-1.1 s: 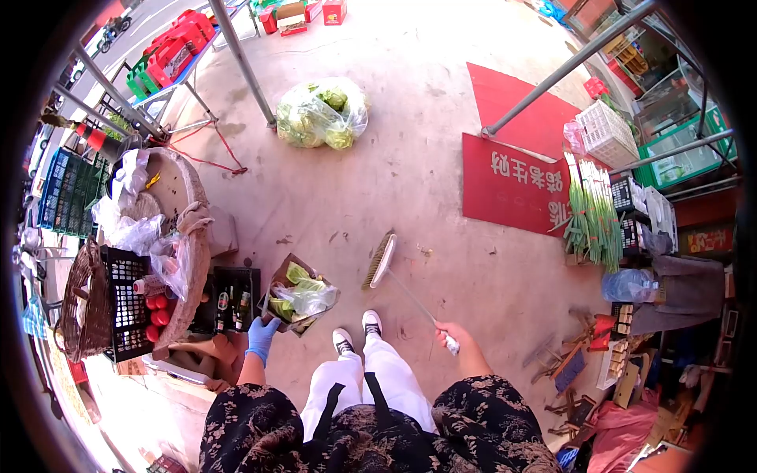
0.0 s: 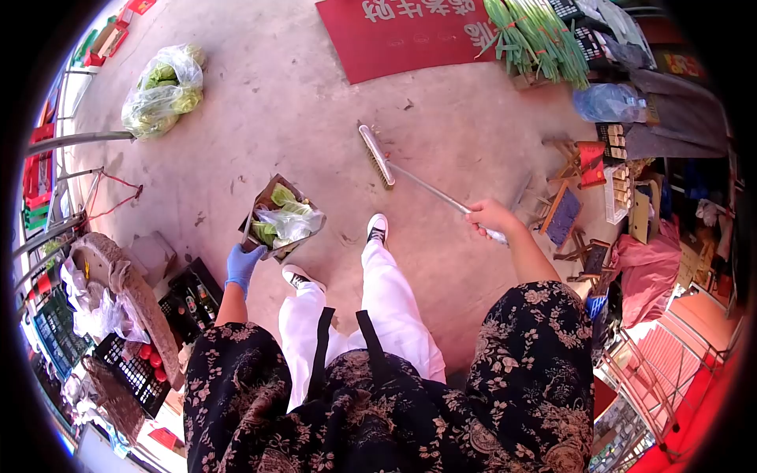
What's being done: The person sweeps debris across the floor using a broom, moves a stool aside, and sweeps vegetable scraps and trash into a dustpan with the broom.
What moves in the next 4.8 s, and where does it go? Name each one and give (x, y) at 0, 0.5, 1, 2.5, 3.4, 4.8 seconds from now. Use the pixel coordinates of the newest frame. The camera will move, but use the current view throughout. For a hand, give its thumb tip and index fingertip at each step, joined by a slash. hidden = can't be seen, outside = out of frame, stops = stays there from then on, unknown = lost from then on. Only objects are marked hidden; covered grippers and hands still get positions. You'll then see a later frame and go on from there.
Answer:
broom with white head and metal handle: (416, 181) (444, 131) (423, 177) (349, 178) (303, 198) (198, 227)
dark dustpan with vegetable scraps: (282, 219) (338, 157) (340, 150) (311, 163) (274, 188) (205, 238)
left hand: (264, 248)/(253, 248) (328, 174)/(312, 176) (331, 169)/(314, 169) (320, 182)/(304, 182) (270, 212)/(263, 214) (206, 261)/(208, 263)
right hand: (469, 220)/(467, 223) (487, 202)/(490, 197) (467, 242)/(469, 237) (390, 252)/(389, 250) (364, 273)/(366, 270) (264, 258)/(272, 250)

